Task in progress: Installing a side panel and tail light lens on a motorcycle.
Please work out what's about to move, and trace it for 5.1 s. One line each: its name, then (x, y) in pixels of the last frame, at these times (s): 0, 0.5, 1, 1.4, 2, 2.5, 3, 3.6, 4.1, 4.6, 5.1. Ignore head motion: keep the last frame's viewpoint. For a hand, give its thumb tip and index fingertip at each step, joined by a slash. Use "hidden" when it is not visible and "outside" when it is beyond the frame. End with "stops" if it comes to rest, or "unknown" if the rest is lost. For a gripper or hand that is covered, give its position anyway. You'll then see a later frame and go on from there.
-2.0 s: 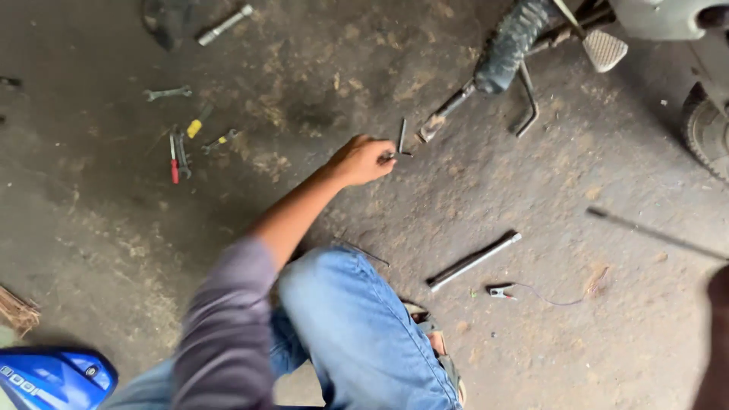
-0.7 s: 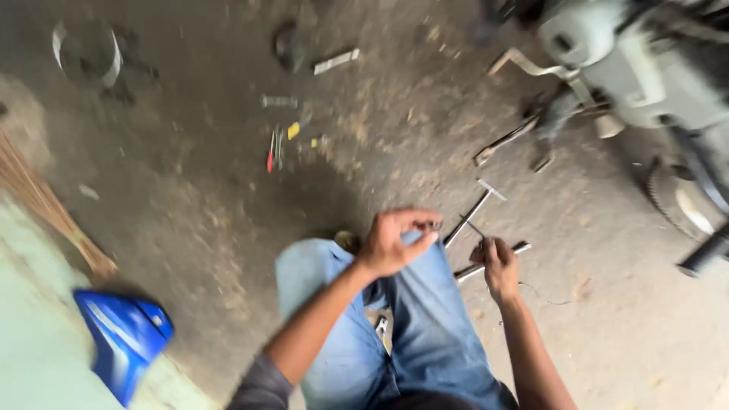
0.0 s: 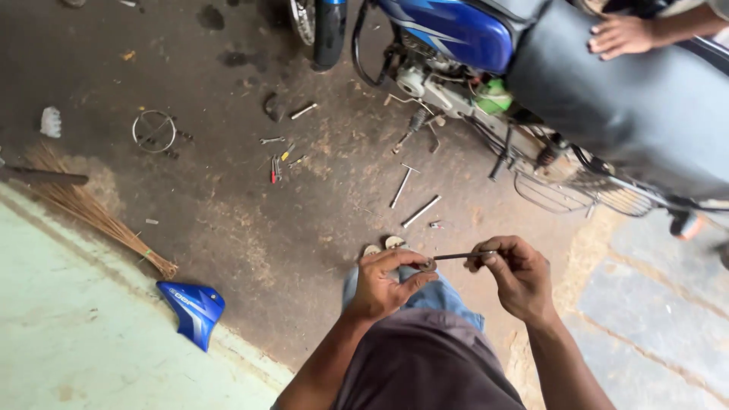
L-shaped metal hex key: (461, 255) (506, 343) (670, 395) outside outside outside outside outside outside outside outside
bolt with washer: (427, 264) (469, 346) (632, 377) outside outside outside outside outside outside outside outside
left hand: (434, 276)/(425, 260) (471, 354)/(473, 342) (626, 385)/(641, 377) outside outside outside outside outside outside outside outside
right hand: (486, 253)/(483, 250) (533, 350)/(534, 345) (690, 403)/(702, 398) outside outside outside outside outside outside outside outside

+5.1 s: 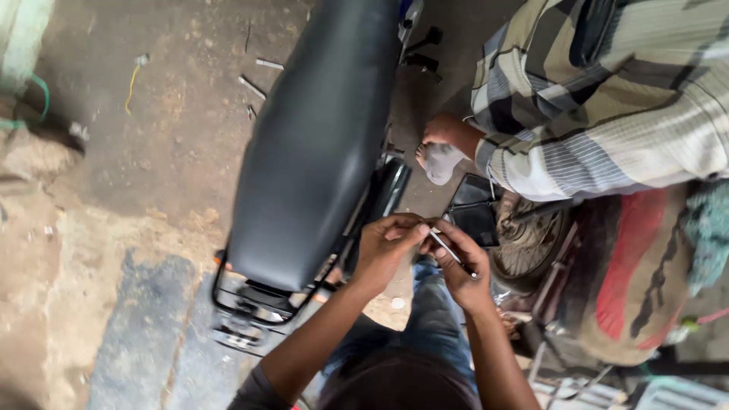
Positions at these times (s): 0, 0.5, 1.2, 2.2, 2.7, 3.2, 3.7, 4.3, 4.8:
L-shaped metal hex key: (452, 253) (510, 161) (401, 134) (391, 120) (386, 114) (383, 113) (393, 113) (394, 121) (395, 128)
bolt with washer: (427, 228) (493, 147) (385, 129) (380, 119) (376, 119) hidden hidden hidden hidden
left hand: (422, 231)/(426, 225) (428, 122)/(408, 109) (368, 91)/(338, 55) (359, 89)/(330, 78) (331, 96)/(307, 85) (245, 124)/(225, 112) (248, 127)/(233, 115) unknown
right hand: (435, 254)/(436, 226) (504, 163)/(498, 145) (397, 135)/(396, 134) (389, 121)/(384, 116) (384, 117)/(375, 114) (382, 117)/(374, 114) (387, 113)/(391, 113) (388, 126)/(393, 130) (390, 135)/(401, 125)

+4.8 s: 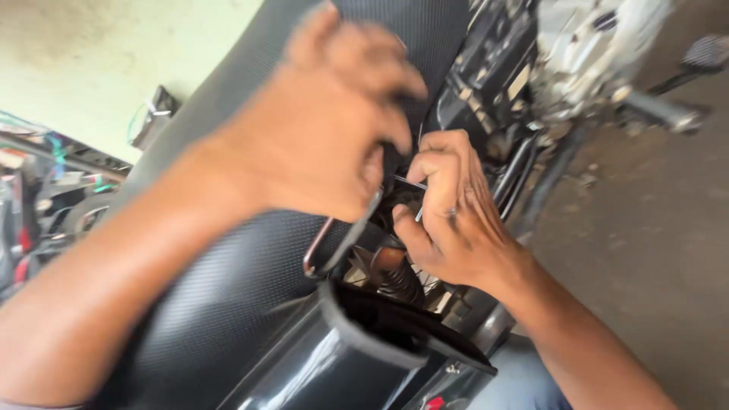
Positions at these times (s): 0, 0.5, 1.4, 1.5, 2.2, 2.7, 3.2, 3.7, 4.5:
L-shaped metal hex key: (412, 183) (422, 187) (427, 185) (428, 183) (422, 195) (412, 203) (423, 201) (414, 200) (408, 203)
left hand: (357, 173)/(384, 154) (389, 187)/(402, 175) (384, 186)/(395, 167) (384, 175)/(391, 160) (382, 179)/(397, 169) (381, 195)/(399, 171) (381, 184)/(393, 177) (381, 183)/(396, 173) (375, 184)/(388, 175)
right hand: (408, 205)/(416, 171) (417, 205)/(428, 174) (425, 192)/(441, 186) (424, 197)/(437, 203) (429, 189)/(440, 186) (425, 207)/(435, 185) (430, 204)/(447, 180) (424, 216)/(432, 209) (415, 209)/(438, 176)

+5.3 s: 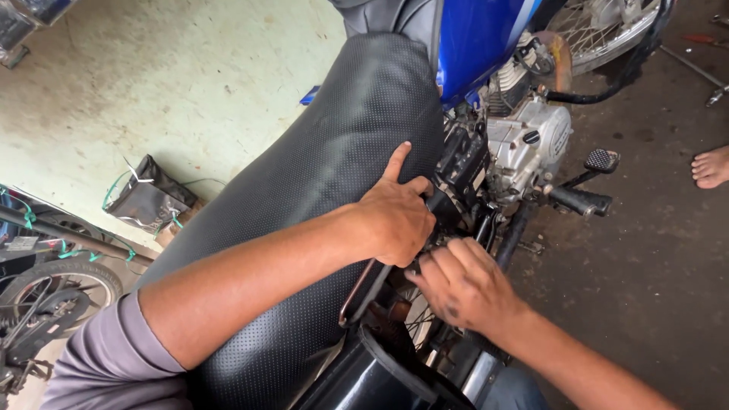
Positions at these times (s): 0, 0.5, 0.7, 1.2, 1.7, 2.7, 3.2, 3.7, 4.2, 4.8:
L-shaped metal hex key: (412, 265) (418, 263) (417, 268) (416, 283) (421, 266) (421, 267) (421, 267) hidden hidden (426, 266)
left hand: (395, 246)/(395, 242) (392, 247)/(391, 249) (391, 248)/(393, 245) (398, 249)/(397, 244) (398, 245)/(405, 241) (396, 243)/(403, 239) (394, 247)/(395, 247) (401, 253)/(397, 244) (409, 261)/(401, 244) (409, 253)/(403, 245)
right hand: (409, 280)/(424, 266) (417, 269)/(436, 246) (416, 273)/(422, 280) (409, 284)/(432, 260) (432, 253)/(426, 268) (431, 277)/(434, 261) (430, 252)/(426, 254) (418, 272)/(422, 286) (422, 274)/(426, 269) (430, 249)/(430, 247)

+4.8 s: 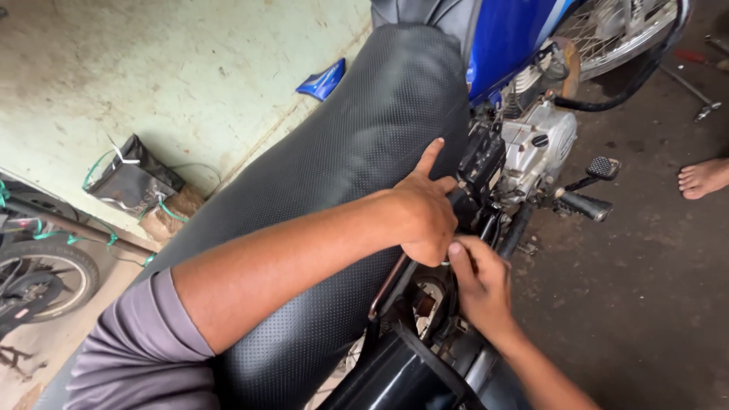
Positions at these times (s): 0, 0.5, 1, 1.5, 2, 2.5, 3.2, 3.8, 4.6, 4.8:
L-shaped metal hex key: (445, 262) (440, 260) (435, 258) (430, 257) (425, 250) (425, 251) (433, 258) (420, 254) (431, 257) (434, 257)
left hand: (432, 248)/(423, 240) (426, 263)/(417, 243) (426, 250)/(418, 237) (428, 228)/(425, 228) (424, 225)/(422, 232) (440, 232)/(439, 235) (441, 230)/(454, 223) (443, 221)/(460, 221) (452, 201)/(466, 213) (455, 192)/(469, 199)
right hand: (452, 245)/(448, 244) (444, 260)/(445, 290) (446, 266)/(455, 260) (452, 243)/(453, 237) (433, 257)/(440, 279) (447, 268)/(441, 254) (453, 247)/(451, 232) (431, 260)/(436, 279) (429, 271)/(443, 261) (419, 251)/(440, 260)

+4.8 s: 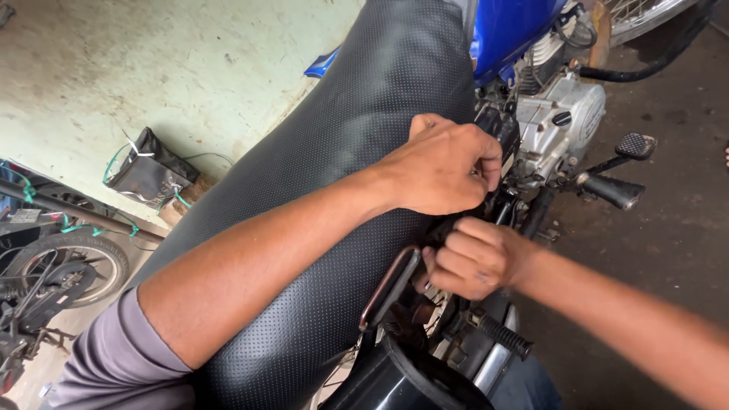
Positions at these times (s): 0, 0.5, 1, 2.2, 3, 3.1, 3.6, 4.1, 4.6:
L-shaped metal hex key: (443, 255) (452, 258) (469, 281) (455, 269) hidden hidden hidden (439, 250) (433, 255)
left hand: (464, 184)/(481, 192) (467, 184)/(480, 191) (459, 194)/(486, 162) (471, 188)/(493, 159) (456, 190)/(471, 166) (455, 192)/(472, 166) (453, 191)/(467, 171) (448, 187)/(465, 168) (453, 183)/(470, 162)
right hand: (425, 250)/(448, 260) (430, 245)/(436, 234) (467, 289)/(464, 280) (453, 249)/(448, 245) (426, 266)/(460, 259) (430, 259)/(447, 249) (438, 270)/(437, 247) (433, 243)/(444, 239) (433, 263)/(455, 236)

